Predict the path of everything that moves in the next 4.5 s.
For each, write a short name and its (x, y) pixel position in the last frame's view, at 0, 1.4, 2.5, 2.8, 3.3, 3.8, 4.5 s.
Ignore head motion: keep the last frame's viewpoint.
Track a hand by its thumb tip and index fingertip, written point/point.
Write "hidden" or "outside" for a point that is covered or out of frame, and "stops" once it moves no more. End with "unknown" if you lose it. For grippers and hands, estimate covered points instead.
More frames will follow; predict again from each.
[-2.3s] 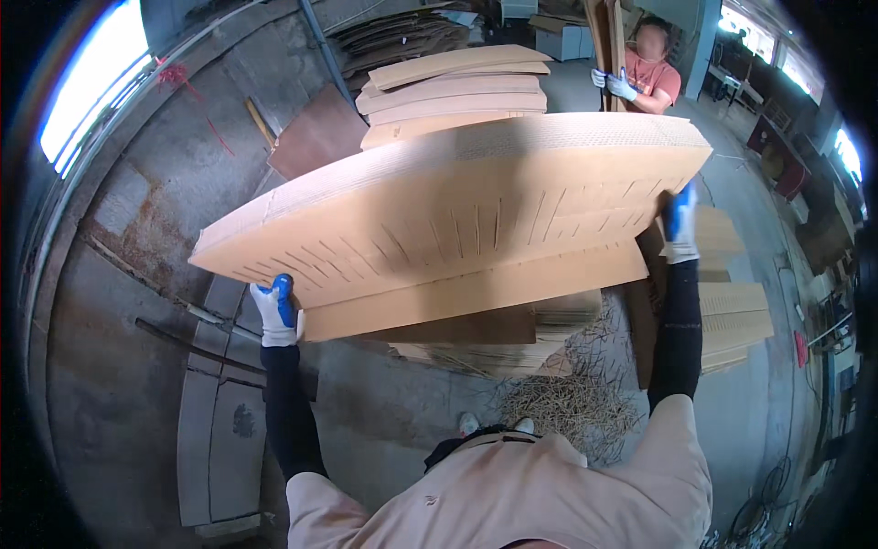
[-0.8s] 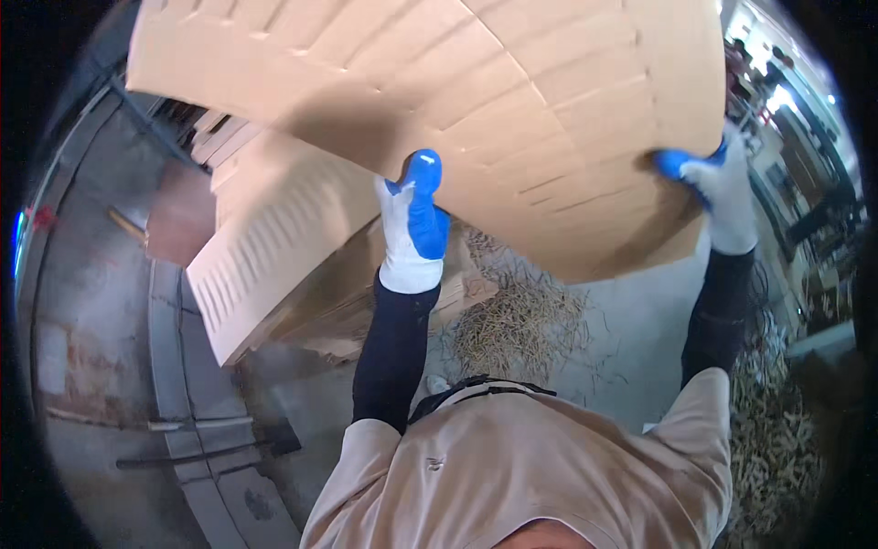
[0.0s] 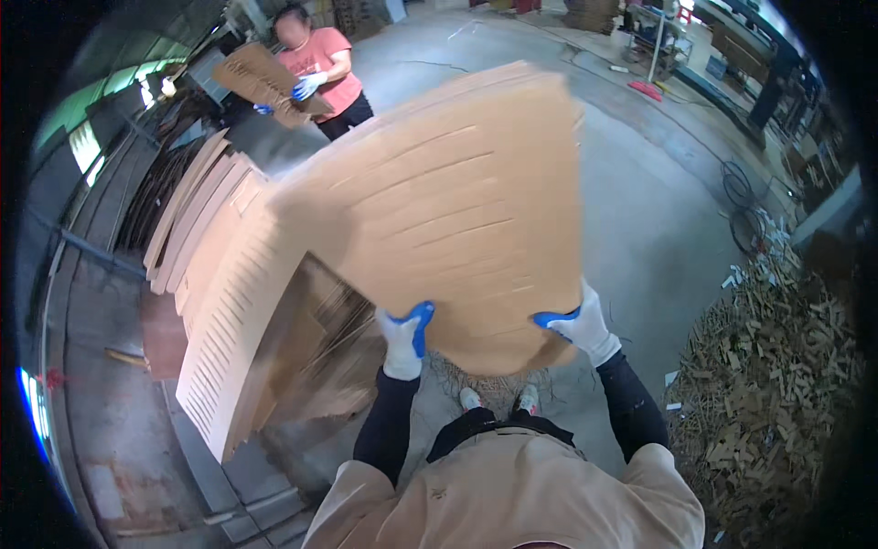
stack of slotted cardboard sheets: (487, 220) (451, 314) (492, 305) (489, 313) (469, 290) (484, 290) (502, 271)
stack of slotted cardboard sheets: (398, 261) (361, 352) (412, 319) (405, 334) (357, 332) (339, 342) (368, 344)
left hand: (421, 305)/(403, 283) (401, 397)/(389, 380) (425, 342)/(390, 325) (386, 357)/(358, 323) (349, 341)/(331, 313) (338, 375)/(334, 329) (358, 379)/(340, 337)
right hand: (545, 321)/(561, 270) (486, 339)/(483, 289) (509, 319)/(531, 283) (525, 333)/(529, 278) (501, 301)/(501, 254) (531, 308)/(511, 249) (540, 296)/(532, 231)

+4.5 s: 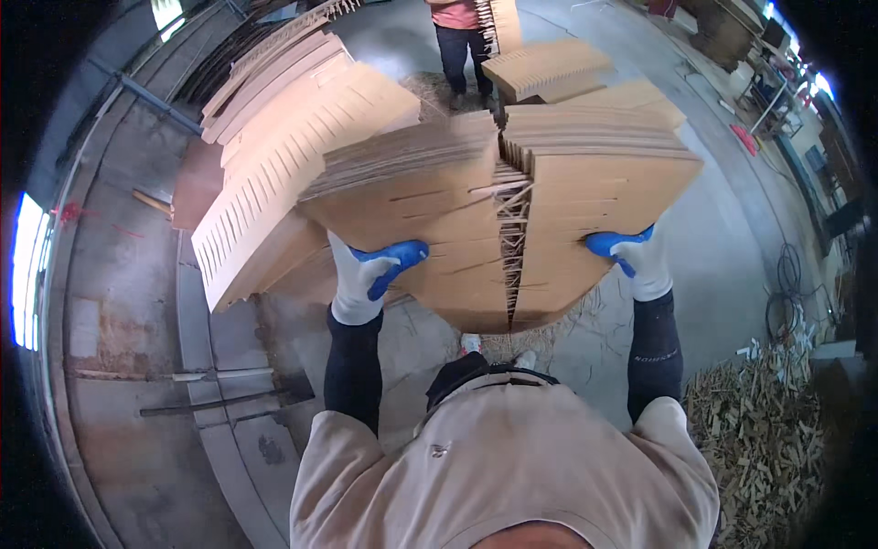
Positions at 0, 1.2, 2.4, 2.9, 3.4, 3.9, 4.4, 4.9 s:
stack of slotted cardboard sheets: (576, 213) (558, 190) (577, 193) (594, 167) (614, 188) (609, 206) (631, 222) (591, 211)
stack of slotted cardboard sheets: (425, 226) (413, 181) (441, 201) (486, 167) (453, 185) (433, 201) (455, 211) (457, 206)
left hand: (402, 257)/(398, 211) (392, 228)/(391, 201) (426, 235)/(431, 189) (499, 207)/(457, 194) (435, 225)/(435, 191) (429, 262)/(429, 231) (450, 283)/(448, 236) (448, 258)/(438, 229)
right hand: (605, 248)/(614, 190) (547, 278)/(556, 238) (591, 237)/(587, 199) (556, 233)/(591, 214) (590, 255)/(596, 213) (595, 278)/(605, 240) (589, 284)/(599, 242) (583, 275)/(591, 239)

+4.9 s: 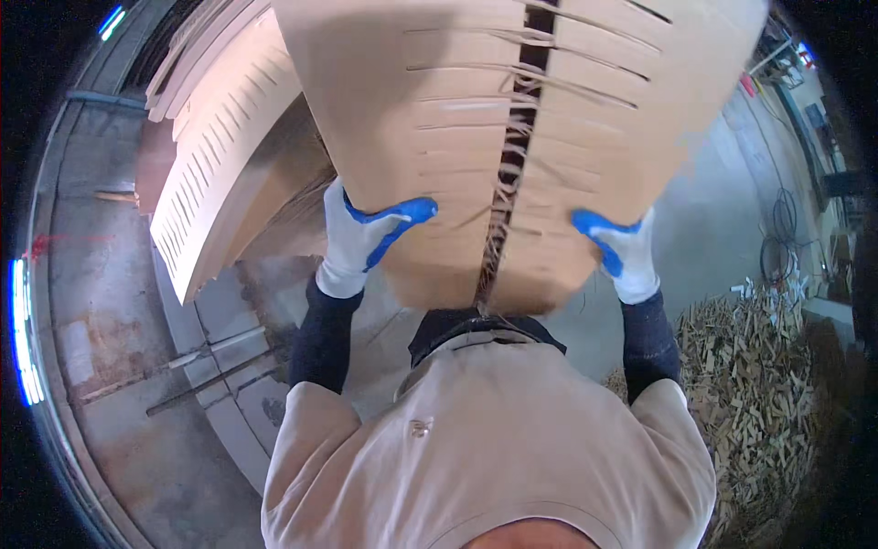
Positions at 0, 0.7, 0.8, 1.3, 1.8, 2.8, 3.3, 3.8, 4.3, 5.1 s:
stack of slotted cardboard sheets: (597, 144) (632, 155) (643, 146) (700, 225) (647, 127) (719, 217) (644, 143) (656, 131) (668, 169) (683, 200)
stack of slotted cardboard sheets: (425, 144) (408, 155) (378, 145) (261, 209) (184, 169) (200, 158) stops
bunch of thin cardboard scrap strips: hidden hidden hidden hidden (561, 111) (703, 147) (586, 43) (589, 52) (583, 96) (642, 119)
left hand: (421, 209)/(405, 172) (408, 237)/(391, 188) (402, 228)/(385, 174) (252, 235)/(248, 215) (176, 178)/(170, 160) (283, 131)/(271, 34) (625, 198)/(616, 139) (596, 214)/(592, 179) (612, 182)/(561, 62) (682, 110)/(678, 115)
right hand: (588, 222)/(596, 177) (584, 243)/(607, 191) (588, 237)/(609, 177) (725, 242)/(726, 223) (645, 217)/(656, 194) (711, 241)/(718, 229) (598, 228)/(613, 182) (709, 167)/(698, 126) (659, 191)/(685, 171) (668, 220)/(697, 203)

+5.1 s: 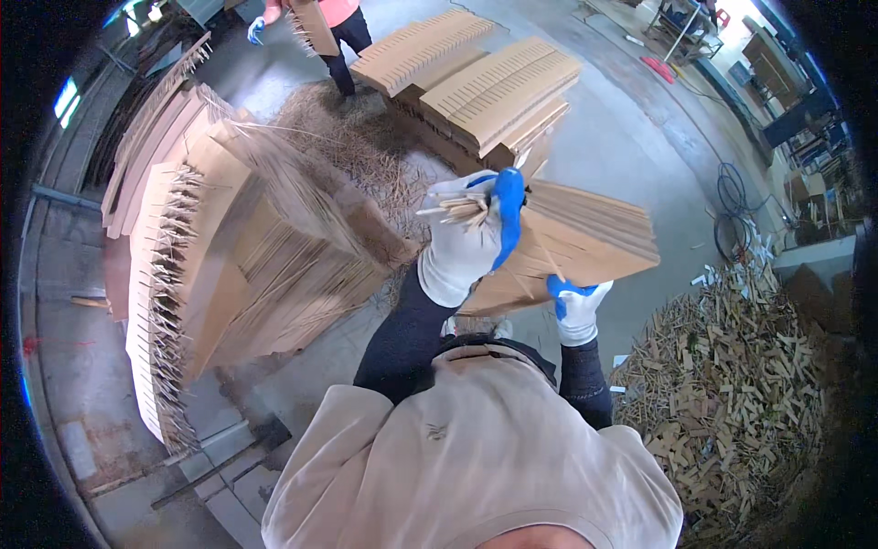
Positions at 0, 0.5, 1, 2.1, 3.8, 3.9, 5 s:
stack of slotted cardboard sheets: (569, 247) (590, 251) (613, 233) (614, 252) (587, 226) (583, 224) (597, 243)
bunch of thin cardboard scrap strips: (464, 209) (461, 181) (521, 234) (451, 217) (475, 258) (475, 254) (474, 235)
left hand: (505, 181)/(508, 184) (428, 152)/(451, 164) (550, 269)/(530, 204) (428, 192)/(440, 188) (478, 266)/(475, 245) (486, 267)/(483, 245) (451, 214)/(468, 210)
right hand: (554, 275)/(589, 243) (596, 276)/(617, 257) (608, 258)/(627, 238) (628, 263)/(631, 247) (616, 237)/(621, 220) (613, 236)/(618, 218) (629, 254)/(638, 237)

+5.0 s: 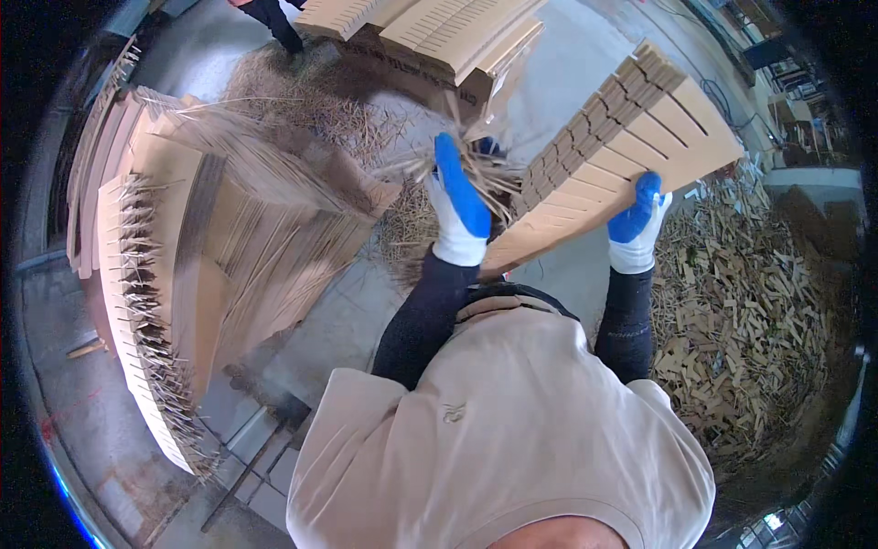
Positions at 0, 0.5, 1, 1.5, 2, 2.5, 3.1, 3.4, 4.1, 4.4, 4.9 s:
stack of slotted cardboard sheets: (610, 165) (604, 148) (596, 162) (608, 162) (622, 140) (578, 116) (614, 138) (610, 141) (606, 141) (621, 143) (630, 150)
bunch of thin cardboard scrap strips: (473, 167) (470, 172) (462, 187) (441, 181) (450, 178) (457, 161) (498, 149) (503, 156) (493, 153) (471, 133) (464, 139)
left hand: (444, 148)/(462, 141) (503, 174)/(508, 174) (476, 173)/(473, 175) (454, 164)/(465, 172) (499, 196)/(484, 141) (546, 198)/(534, 169) (545, 146)/(541, 151) (525, 129)/(519, 152) (514, 127)/(509, 152) (506, 127)/(512, 135) (424, 120)/(437, 110)
right hand: (648, 176)/(653, 157) (647, 151)/(644, 127) (633, 174)/(634, 156) (641, 177)/(653, 158) (656, 156)/(654, 145) (603, 160)/(607, 132) (600, 188)/(605, 153) (603, 197)/(613, 165) (597, 202)/(603, 181) (607, 209)/(618, 188) (618, 193)/(621, 182)

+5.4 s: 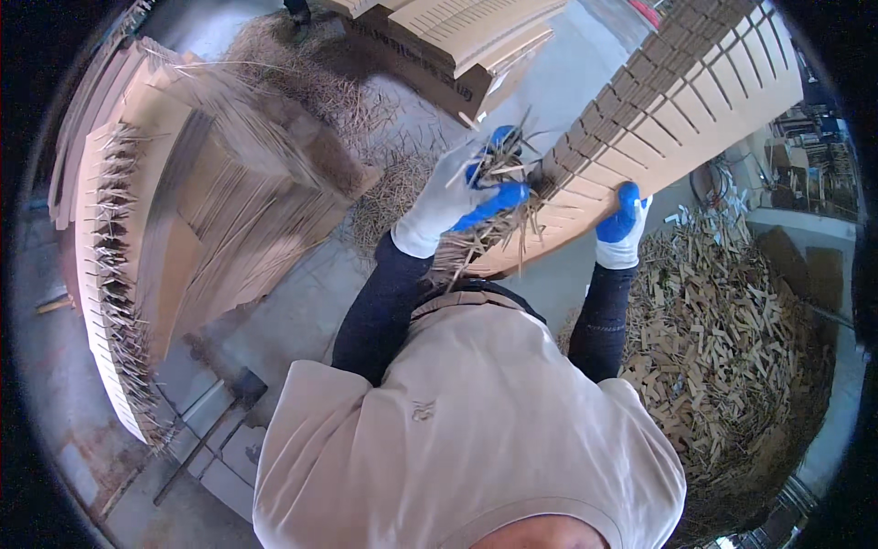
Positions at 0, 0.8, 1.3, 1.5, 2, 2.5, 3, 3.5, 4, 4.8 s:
stack of slotted cardboard sheets: (631, 144) (644, 176) (617, 157) (604, 147) (601, 147) (601, 143) (609, 149) (610, 134) (643, 155) (610, 143)
bunch of thin cardboard scrap strips: (501, 165) (502, 181) (508, 171) (509, 169) (477, 153) (475, 166) (466, 151) (503, 163) (409, 153) hidden
left hand: (512, 200)/(512, 143) (513, 182)/(514, 160) (523, 221)/(519, 163) (536, 206)/(539, 174) (498, 139)/(491, 151) (495, 147)/(494, 154) (445, 119)/(454, 118) (510, 149)/(504, 150) (421, 151)/(409, 134) (467, 167)/(462, 158)
right hand: (626, 188)/(634, 169) (625, 212)/(638, 191) (626, 179)/(623, 166) (610, 171)/(611, 152) (609, 182)/(607, 164) (606, 178)/(601, 163) (606, 177)/(606, 164) (602, 173)/(623, 160) (644, 175)/(651, 166) (632, 166)/(631, 152)

